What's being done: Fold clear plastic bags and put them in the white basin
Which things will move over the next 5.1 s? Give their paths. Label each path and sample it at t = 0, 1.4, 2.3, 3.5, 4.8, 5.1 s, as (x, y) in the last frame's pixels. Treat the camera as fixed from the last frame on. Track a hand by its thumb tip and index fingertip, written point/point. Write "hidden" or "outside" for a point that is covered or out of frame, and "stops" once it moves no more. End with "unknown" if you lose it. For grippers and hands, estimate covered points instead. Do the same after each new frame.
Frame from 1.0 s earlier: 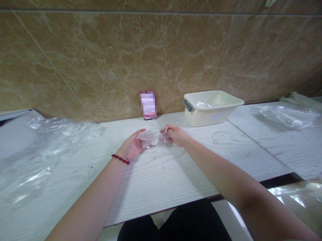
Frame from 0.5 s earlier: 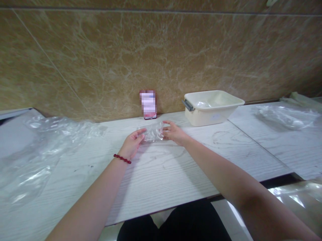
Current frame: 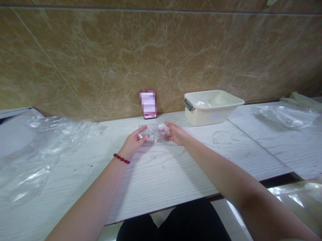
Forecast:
left hand: (148, 137)/(147, 126) (144, 133)/(142, 124) (144, 134)/(142, 123) (150, 139)/(149, 126) (148, 136)/(151, 134) (144, 134)/(148, 131)
right hand: (165, 125)/(163, 122) (162, 128)/(162, 126) (161, 130)/(162, 133) (164, 125)/(163, 128) (167, 121)/(165, 126) (162, 131)/(164, 130)

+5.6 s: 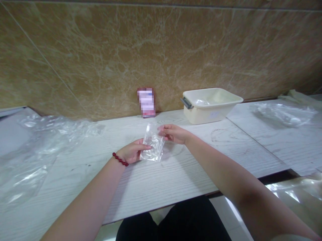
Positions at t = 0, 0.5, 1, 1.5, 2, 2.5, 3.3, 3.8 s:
small folded clear plastic bag: (153, 143) (152, 139) (153, 139) (152, 137) (152, 138) (154, 141) (158, 135) (160, 129)
left hand: (151, 148)/(156, 140) (153, 145)/(156, 137) (155, 146)/(157, 138) (154, 142)/(155, 134) (155, 142)/(156, 135) (156, 144)/(158, 139) (156, 148)/(158, 134) (155, 150)/(158, 132)
right hand: (161, 131)/(160, 131) (161, 131)/(162, 127) (159, 131)/(162, 128) (160, 126)/(160, 131) (158, 131)/(160, 128) (158, 130)/(157, 135) (162, 127)/(162, 129) (165, 121)/(164, 124)

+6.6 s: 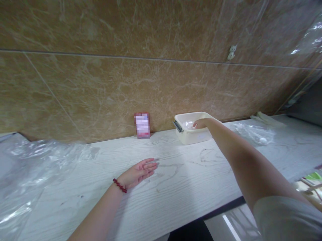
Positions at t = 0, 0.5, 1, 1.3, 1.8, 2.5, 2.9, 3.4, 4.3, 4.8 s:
clear plastic bag: hidden hidden hidden hidden hidden hidden hidden (79, 159) (83, 156) (90, 160)
left hand: (150, 171)/(154, 160) (150, 170)/(154, 160) (150, 172)/(154, 161) (150, 173)/(154, 161) (150, 175)/(154, 162) (150, 172)/(154, 162) (123, 158)/(126, 150) (83, 164)/(81, 154) (88, 159)/(91, 158) (84, 155)/(85, 156)
right hand: (197, 132)/(194, 128) (196, 124)/(200, 129) (199, 119)/(200, 125) (188, 118)/(187, 124) (148, 153)/(147, 158) (149, 153)/(149, 159) (151, 152)/(151, 157) (151, 153)/(151, 159) stops

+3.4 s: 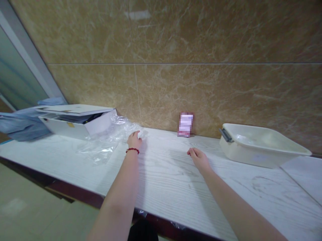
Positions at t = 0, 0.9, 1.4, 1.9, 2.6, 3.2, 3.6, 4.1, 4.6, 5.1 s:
clear plastic bag: (138, 133) (139, 133) (143, 137) (155, 136) (179, 158) (179, 155) (174, 150) (171, 152) (180, 165) (181, 157)
left hand: (139, 138)/(140, 131) (141, 136)/(143, 137) (141, 132)/(141, 133) (154, 130)/(153, 132) (180, 152)/(177, 151) (170, 151)/(168, 151) (164, 137)/(162, 136) (164, 135)/(162, 136) (180, 159)/(179, 153) (171, 145)/(169, 144)
right hand: (190, 149)/(188, 155) (190, 149)/(187, 155) (189, 149)/(186, 155) (187, 151)/(185, 154) (185, 155)/(184, 149) (190, 149)/(187, 151) (191, 148)/(187, 151) (192, 149)/(191, 145) (182, 157)/(180, 152) (193, 148)/(191, 148)

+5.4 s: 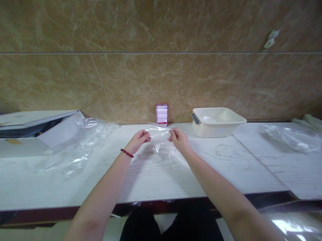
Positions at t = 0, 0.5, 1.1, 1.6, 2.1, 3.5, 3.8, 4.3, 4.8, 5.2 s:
clear plastic bag: (161, 142) (166, 134) (163, 136) (163, 150) (165, 155) stops
left hand: (150, 135)/(149, 135) (152, 128)/(150, 126) (149, 123)/(149, 122) (150, 160)/(152, 160) (150, 161)/(150, 163) (152, 137)/(152, 138) (159, 150)/(156, 140) (153, 134)/(150, 133) (154, 141)/(149, 136) (156, 137)/(156, 133)
right hand: (170, 132)/(169, 132) (174, 112)/(173, 116) (176, 120)/(171, 121) (176, 158)/(169, 158) (180, 168)/(173, 160) (158, 173)/(157, 157) unknown

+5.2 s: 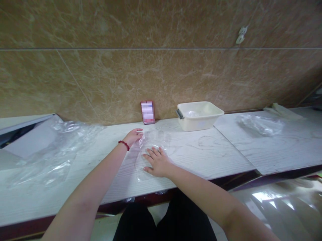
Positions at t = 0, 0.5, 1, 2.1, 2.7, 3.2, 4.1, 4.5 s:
left hand: (143, 135)/(143, 131) (140, 132)/(141, 129) (144, 143)/(143, 136) (125, 138)/(125, 138) (132, 149)/(129, 151) (135, 147)/(133, 144) (143, 147)/(141, 142) (138, 139)/(138, 141)
right hand: (144, 169)/(144, 155) (144, 169)/(144, 154) (145, 166)/(145, 152) (146, 140)/(147, 137) (139, 178)/(138, 175) (145, 151)/(143, 151) (143, 151)/(140, 141) (146, 150)/(142, 149)

